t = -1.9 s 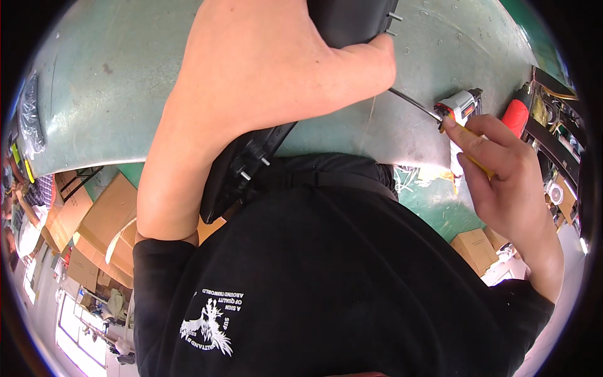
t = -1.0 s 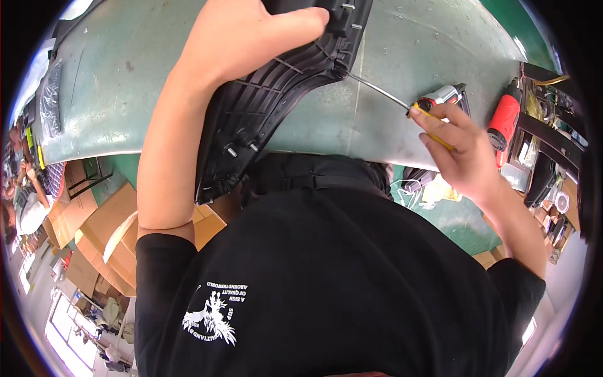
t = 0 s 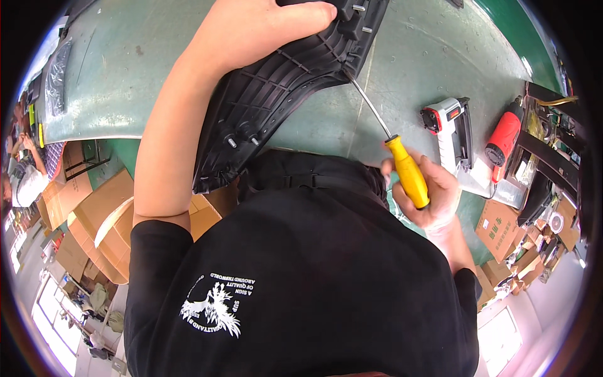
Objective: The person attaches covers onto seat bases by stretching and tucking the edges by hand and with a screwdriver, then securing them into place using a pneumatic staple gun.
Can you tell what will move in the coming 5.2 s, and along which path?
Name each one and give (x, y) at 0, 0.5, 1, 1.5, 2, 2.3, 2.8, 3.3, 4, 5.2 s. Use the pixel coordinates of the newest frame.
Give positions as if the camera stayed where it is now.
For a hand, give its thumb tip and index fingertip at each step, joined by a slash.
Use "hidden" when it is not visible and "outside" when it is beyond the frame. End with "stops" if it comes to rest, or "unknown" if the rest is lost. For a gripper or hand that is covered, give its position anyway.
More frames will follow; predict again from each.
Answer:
black seat base with cover: (297, 49) (292, 48) (273, 31) (265, 16) (260, 13) (257, 11) (256, 9) (251, 6) (264, 33) (307, 49)
yellow-handled screwdriver: (393, 142) (403, 133) (428, 123) (412, 118) (406, 121) (404, 119) (402, 120) (376, 70) (382, 77) (403, 127)
left hand: (328, 14)/outside outside outside (280, 20)/(280, 7) (291, 30)/(290, 26) (281, 30)/(279, 27) (288, 26)/(289, 21) (276, 37)/(277, 40) (192, 18)/outside (296, 44)/outside
right hand: (421, 163)/(391, 140) (410, 154)/(406, 133) (420, 156)/(432, 123) (407, 151)/(417, 118) (400, 156)/(411, 122) (399, 154)/(409, 120) (397, 155)/(407, 120) (378, 113)/(387, 71) (382, 115)/(389, 79) (414, 164)/(401, 132)

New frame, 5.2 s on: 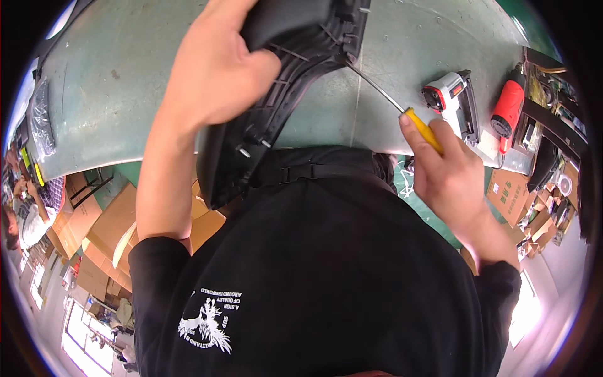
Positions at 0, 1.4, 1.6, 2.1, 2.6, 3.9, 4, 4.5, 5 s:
black seat base with cover: (297, 42) (255, 8) (245, 9) outside (209, 4) (243, 19) (243, 19) (293, 6) (294, 25)
yellow-handled screwdriver: (408, 113) (435, 102) (436, 98) (413, 65) (386, 46) (396, 55) (396, 60) (456, 119) (415, 106)
left hand: (284, 40)/outside (240, 5)/outside (289, 26)/(281, 16) (273, 23)/(267, 21) (243, 33)/(245, 33) (107, 86)/(106, 73) (108, 67)/(99, 57) outside (261, 9)/outside
right hand: (423, 152)/(407, 119) (421, 127)/(432, 97) (420, 122)/(432, 92) (409, 97)/(415, 60) (394, 83)/(391, 39) (392, 90)/(393, 49) (395, 94)/(395, 52) (452, 144)/(453, 112) (413, 131)/(408, 103)

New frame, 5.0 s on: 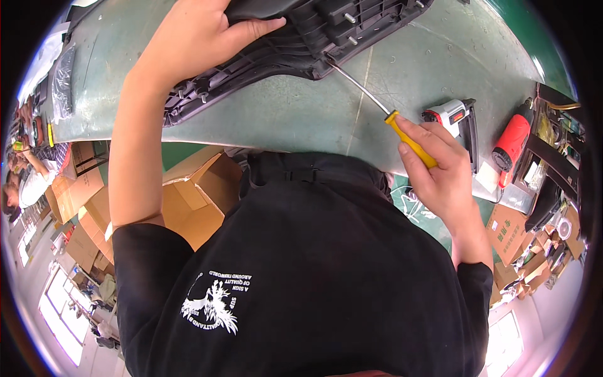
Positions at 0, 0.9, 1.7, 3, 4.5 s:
black seat base with cover: (292, 38) (277, 17) outside (268, 87) (257, 79)
yellow-handled screwdriver: (392, 118) (396, 96) (374, 80) (468, 68) (468, 68)
left hand: (263, 21)/outside outside outside (237, 44)/(238, 48) (236, 30)/(256, 23)
right hand: (404, 147)/(399, 119) (410, 127)/(403, 98) (405, 101)/(370, 78) (255, 39)/(259, 33) (214, 15)/(230, 25)

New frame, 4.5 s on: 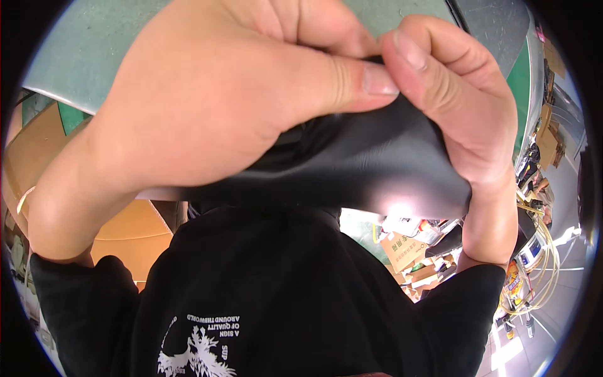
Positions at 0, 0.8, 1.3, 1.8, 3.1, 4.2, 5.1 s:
black seat base with cover: (349, 156) (375, 158) (343, 146) (312, 173) (333, 100) (342, 99) (332, 91)
grey and red pneumatic staple gun: (400, 224) (400, 224) (400, 224) hidden (423, 211) (426, 200) (408, 178)
left hand: (387, 89)/(397, 87) (362, 113)/(353, 89) (348, 213)/(371, 180) (319, 244)/(335, 229) (340, 146)/(353, 132) (341, 145)/(353, 133) (330, 147)/(346, 131)
right hand: (391, 43)/(389, 75) (371, 103)/(383, 106) (363, 149)/(358, 146) (373, 218)/(387, 207) (405, 204)/(404, 206) (412, 196)/(411, 187) (394, 182)/(391, 175)

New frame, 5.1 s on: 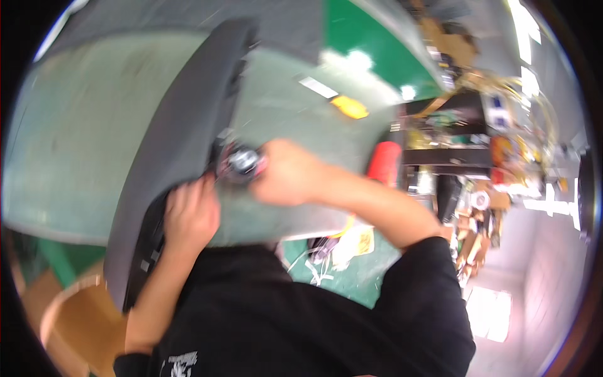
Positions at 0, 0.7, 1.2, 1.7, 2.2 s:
grey and red pneumatic staple gun: (243, 162) (259, 196) (255, 192) (243, 183) (283, 186)
right hand: (263, 180)/(266, 178) (270, 213)/(283, 209) (274, 212)/(275, 203) (262, 203)/(269, 200) (289, 200)/(296, 203)

